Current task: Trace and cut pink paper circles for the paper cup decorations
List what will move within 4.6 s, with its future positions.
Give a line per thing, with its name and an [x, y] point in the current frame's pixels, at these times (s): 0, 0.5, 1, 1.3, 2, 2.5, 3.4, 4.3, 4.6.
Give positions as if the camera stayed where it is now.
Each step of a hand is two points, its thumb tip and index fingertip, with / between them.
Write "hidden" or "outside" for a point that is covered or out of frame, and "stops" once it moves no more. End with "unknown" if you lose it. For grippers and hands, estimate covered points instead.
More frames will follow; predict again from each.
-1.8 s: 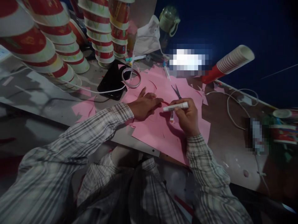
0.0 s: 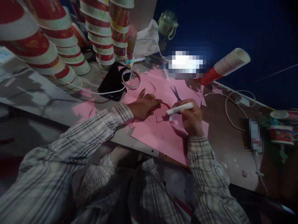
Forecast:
white glue stick: [180, 108] [180, 99] [175, 97] [173, 97] [168, 102] [177, 107] [180, 104] stops
pink paper circle: [160, 113] [157, 114] [157, 113] [157, 113] [158, 115] [156, 115] [157, 117] [164, 110] [165, 108]
left hand: [152, 112]/[162, 102] [155, 109]/[161, 102] [154, 111]/[152, 100] [151, 104]/[149, 103] [157, 104]/[156, 104] [157, 104]/[155, 104] [159, 105]/[157, 104] [165, 110]/[158, 104] [167, 112]/[162, 104]
right hand: [176, 108]/[177, 106] [182, 103]/[183, 99] [177, 105]/[176, 98] [176, 105]/[175, 98] [173, 107]/[171, 104] [181, 108]/[178, 105] [166, 113]/[165, 115] [175, 108]/[173, 109] [174, 108]/[172, 107]

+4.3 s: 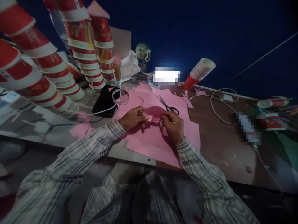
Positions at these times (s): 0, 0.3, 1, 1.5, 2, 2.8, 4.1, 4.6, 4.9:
pink paper circle: [153, 119] [153, 117] [150, 113] [154, 117] [153, 123] [152, 124] [155, 119] [158, 120] [153, 122]
left hand: [152, 119]/[146, 115] [154, 121]/[150, 114] [155, 119]/[148, 126] [152, 120]/[156, 119] [148, 118]/[150, 117] [150, 110]/[149, 115] [152, 115]/[147, 119] [153, 121]/[155, 110] [154, 116]/[153, 119]
right hand: [162, 115]/[160, 117] [161, 116]/[160, 115] [155, 118]/[156, 116] [156, 119]/[156, 122] [156, 122]/[157, 116] [158, 121]/[158, 111] [154, 124]/[154, 113] [163, 109]/[148, 119] [164, 109]/[147, 123]

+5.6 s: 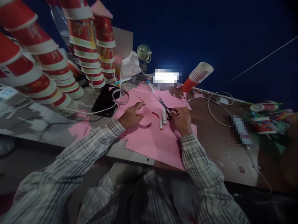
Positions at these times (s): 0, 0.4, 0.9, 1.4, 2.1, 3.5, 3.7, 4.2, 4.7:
white glue stick: [164, 116] [162, 118] [166, 110] [153, 122] [149, 126] [148, 129] [149, 130] [143, 128] [142, 128]
pink paper circle: [145, 117] [145, 119] [146, 121] [146, 123] [143, 123] [148, 124] stops
left hand: [142, 115]/[146, 105] [142, 115]/[148, 106] [147, 113]/[149, 112] [146, 116]/[150, 114] [145, 113]/[145, 116] [146, 117]/[146, 119] stops
right hand: [172, 112]/[171, 110] [160, 122]/[162, 113] [176, 114]/[171, 106] [162, 121]/[156, 121] [157, 125]/[152, 126] [152, 130]/[151, 128] [154, 131]/[153, 130] [151, 130]/[148, 129] [150, 130]/[146, 128]

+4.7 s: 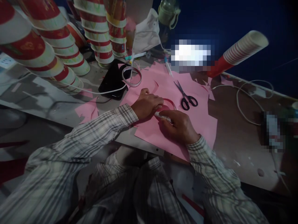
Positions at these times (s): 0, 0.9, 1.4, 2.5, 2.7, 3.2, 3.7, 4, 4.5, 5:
white glue stick: [164, 117] [169, 122] [163, 119] [169, 116] [167, 116] [175, 117] [171, 114] [170, 118] [166, 116] [173, 118]
left hand: [162, 105]/[161, 107] [162, 104]/[160, 106] [161, 105]/[160, 108] [164, 108]/[160, 100] [157, 107]/[160, 102] [157, 106]/[159, 106] [163, 108]/[162, 106] [157, 108]/[162, 104] [156, 109]/[159, 109] [161, 108]/[162, 105]
right hand: [164, 118]/[159, 116] [168, 122]/[163, 121] [161, 120]/[157, 117] [166, 119]/[162, 113] [166, 119]/[161, 113] [172, 118]/[168, 114] [167, 115]/[163, 110] [169, 120]/[164, 116] [166, 117]/[161, 113] [172, 120]/[167, 118]

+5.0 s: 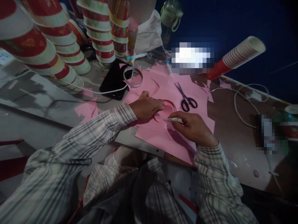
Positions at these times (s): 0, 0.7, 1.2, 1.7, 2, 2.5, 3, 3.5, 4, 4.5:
white glue stick: [174, 119] [168, 116] [174, 117] [178, 112] [169, 115] [172, 118] [172, 114] [172, 119] [178, 113] [173, 121]
left hand: [162, 109]/[163, 106] [158, 111]/[167, 104] [155, 114]/[168, 106] [158, 111]/[167, 100] [156, 113]/[170, 102] [160, 111]/[168, 101] [155, 112]/[169, 102] [160, 111]/[169, 103] [157, 113]/[169, 105] [158, 114]/[169, 106]
right hand: [173, 121]/[167, 119] [166, 118]/[164, 115] [171, 119]/[169, 115] [178, 110]/[178, 110] [167, 116]/[167, 114] [169, 119]/[168, 117] [170, 115]/[170, 114] [170, 120]/[169, 119] [177, 113]/[178, 112] [170, 122]/[168, 121]

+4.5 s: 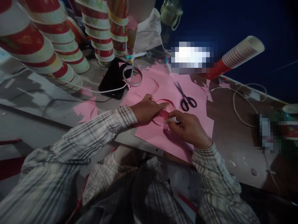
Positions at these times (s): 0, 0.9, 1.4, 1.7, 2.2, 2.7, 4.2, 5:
white glue stick: [172, 120] [167, 117] [184, 113] [168, 117] [169, 119] [175, 117] [174, 113] [179, 112]
right hand: [169, 121]/[168, 120] [165, 118]/[162, 115] [179, 113]/[178, 112] [165, 118]/[163, 115] [168, 120]/[164, 117] [173, 117]/[172, 117] [173, 112]/[173, 111] [179, 110]/[177, 111]

